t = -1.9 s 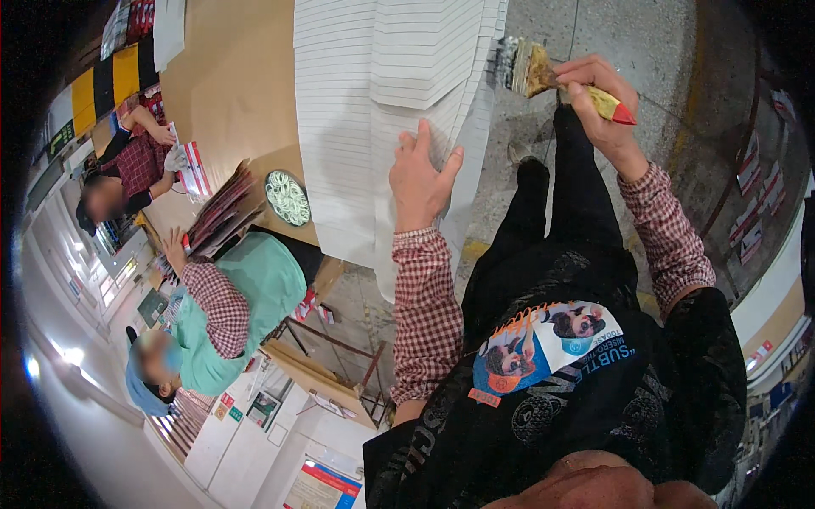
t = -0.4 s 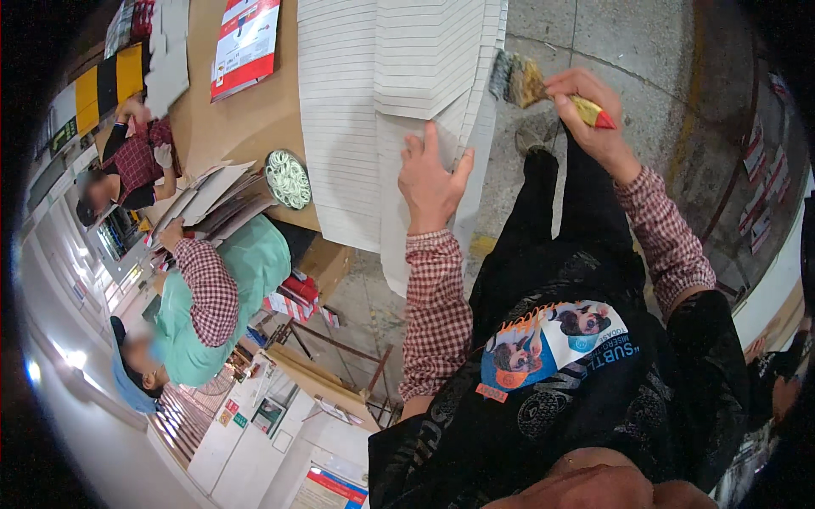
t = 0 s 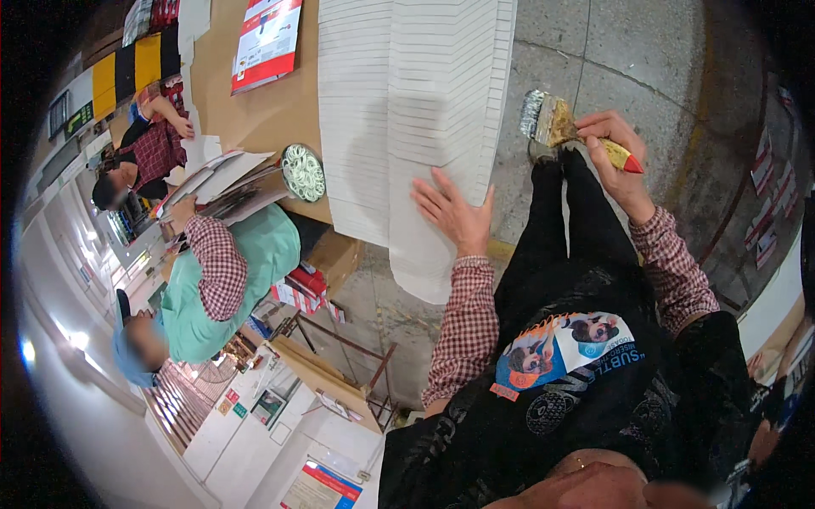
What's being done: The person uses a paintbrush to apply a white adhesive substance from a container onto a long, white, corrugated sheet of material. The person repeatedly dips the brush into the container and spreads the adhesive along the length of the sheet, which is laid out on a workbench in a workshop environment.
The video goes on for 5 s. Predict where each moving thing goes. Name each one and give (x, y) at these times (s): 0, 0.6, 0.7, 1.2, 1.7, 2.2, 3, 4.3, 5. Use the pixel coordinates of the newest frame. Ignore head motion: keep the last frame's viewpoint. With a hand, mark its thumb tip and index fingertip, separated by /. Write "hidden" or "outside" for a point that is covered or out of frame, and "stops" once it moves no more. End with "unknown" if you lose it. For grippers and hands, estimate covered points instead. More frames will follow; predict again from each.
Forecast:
paintbrush with yellow, red-tipped handle: (578, 130) (556, 109) (551, 117) (554, 163) (558, 188) (555, 171) (540, 201) (532, 211) (531, 238)
left hand: (492, 184)/(434, 166) (467, 191)/(433, 167) (467, 192)/(434, 168) (479, 186)/(433, 161) (486, 209)/(429, 190) (472, 215)/(431, 190) (471, 213)/(432, 188) (463, 232)/(432, 206) (472, 236)/(423, 221)
right hand: (588, 138)/(585, 135) (562, 115)/(562, 113) (557, 123)/(556, 120) (561, 167)/(559, 164) (565, 191)/(563, 187) (562, 175)/(561, 171) (545, 206)/(545, 202) (535, 213)/(536, 208) (537, 244)/(535, 240)

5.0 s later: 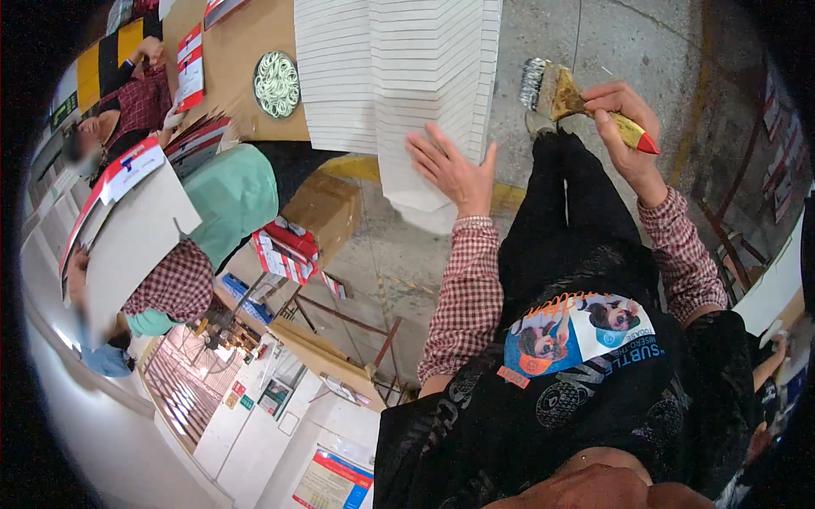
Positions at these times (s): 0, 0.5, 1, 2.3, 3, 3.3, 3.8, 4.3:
paintbrush with yellow, red-tipped handle: (587, 106) (561, 67) (556, 93) (589, 138) (562, 140) (563, 114) (540, 172) (545, 185)
left hand: (494, 143)/(429, 121) (465, 154)/(424, 125) (474, 147)/(437, 119) (482, 170)/(449, 126) (478, 169)/(448, 127) (472, 170)/(443, 128) (476, 167)/(445, 128) (479, 163)/(447, 127)
right hand: (597, 112)/(593, 109) (571, 72)/(566, 69) (567, 100)/(560, 97) (599, 144)/(594, 139) (571, 142)/(566, 138) (575, 119)/(567, 114) (553, 178)/(548, 173) (552, 188)/(549, 183)

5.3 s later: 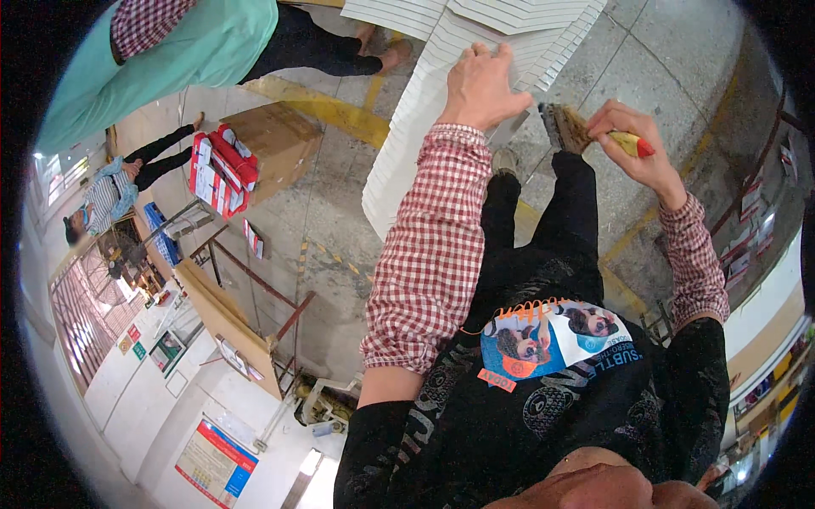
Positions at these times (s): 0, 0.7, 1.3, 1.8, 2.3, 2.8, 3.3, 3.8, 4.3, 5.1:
paintbrush with yellow, red-tipped handle: (595, 132) (604, 112) (573, 120) (581, 113) (692, 89) (720, 69) hidden hidden hidden hidden
left hand: (519, 95)/(500, 44) (514, 94)/(495, 43) (494, 107)/(476, 56) (475, 112)/(461, 59) (469, 113)/(454, 54) (470, 123)/(454, 62) (490, 141)/(455, 87) unknown
right hand: (602, 136)/(600, 134) (611, 112)/(609, 113) (580, 120)/(580, 119) (583, 106)/(581, 109) (708, 90)/(699, 89) (741, 76)/(731, 69) unknown

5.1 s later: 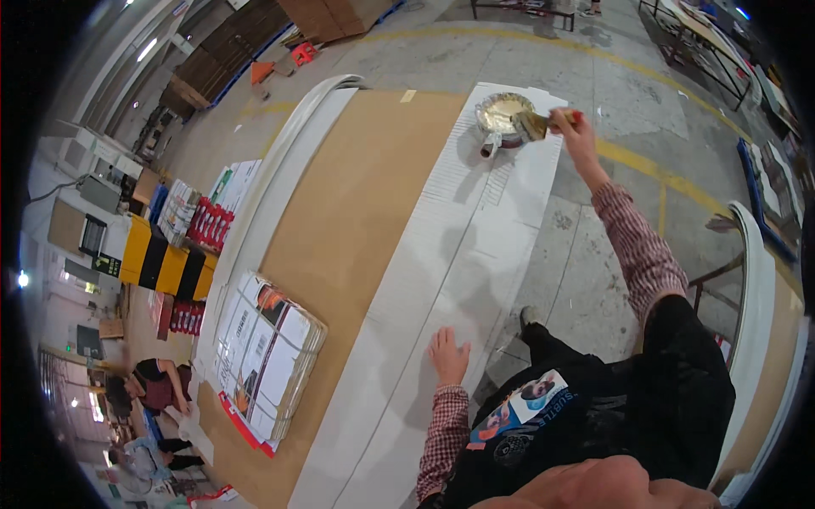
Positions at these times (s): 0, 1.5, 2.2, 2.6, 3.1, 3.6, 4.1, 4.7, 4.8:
paintbrush with yellow, red-tipped handle: (546, 122) (504, 94) (586, 170) (578, 254) (558, 253) (558, 258) (556, 252) (562, 240) (566, 232)
left hand: (469, 344)/(452, 327) (464, 343)/(449, 339) (522, 277)/(503, 250) (517, 279)/(504, 252) (507, 269)/(504, 255) stops
right hand: (557, 110)/(552, 112) (495, 87)/(505, 87) (607, 150)/(596, 158) (589, 244)/(584, 251) (562, 249)/(561, 255) (561, 250)/(563, 257) (559, 242)/(561, 248) (566, 228)/(565, 235) (568, 225)/(567, 233)

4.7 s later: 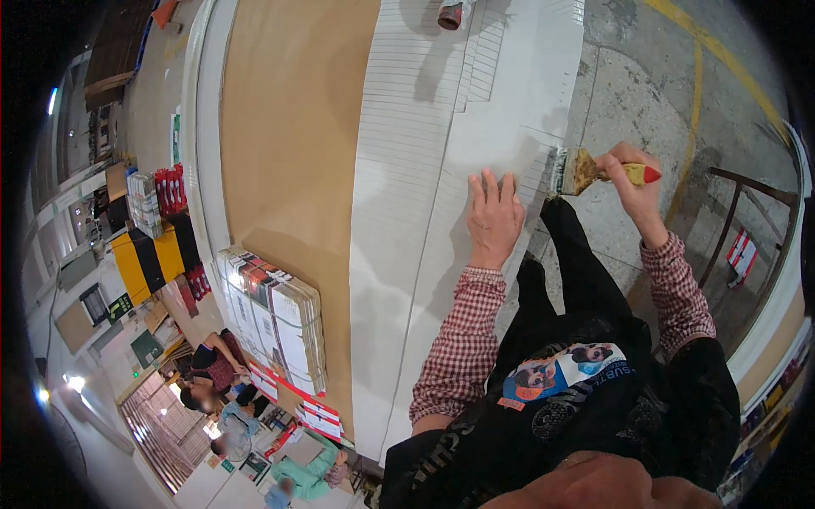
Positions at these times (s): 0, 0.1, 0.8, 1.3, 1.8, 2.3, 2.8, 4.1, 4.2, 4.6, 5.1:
paintbrush with yellow, red-tipped handle: (602, 172) (609, 160) (589, 206) (590, 235) (555, 286) (542, 314) (541, 302) outside outside outside (538, 186)
left hand: (512, 196)/(508, 172) (513, 195)/(508, 172) (517, 191)/(510, 169) (513, 251)/(475, 223) (499, 253)/(483, 228) (501, 253)/(480, 225) (488, 298)/(464, 272) (490, 313)/(445, 294) stops
right hand: (609, 153)/(608, 163) (614, 150)/(611, 159) (591, 214)/(593, 217) (597, 235)/(597, 236) (563, 281)/(564, 281) (548, 312)/(549, 312) (544, 305)/(546, 306) outside outside outside (563, 167)/(555, 169)

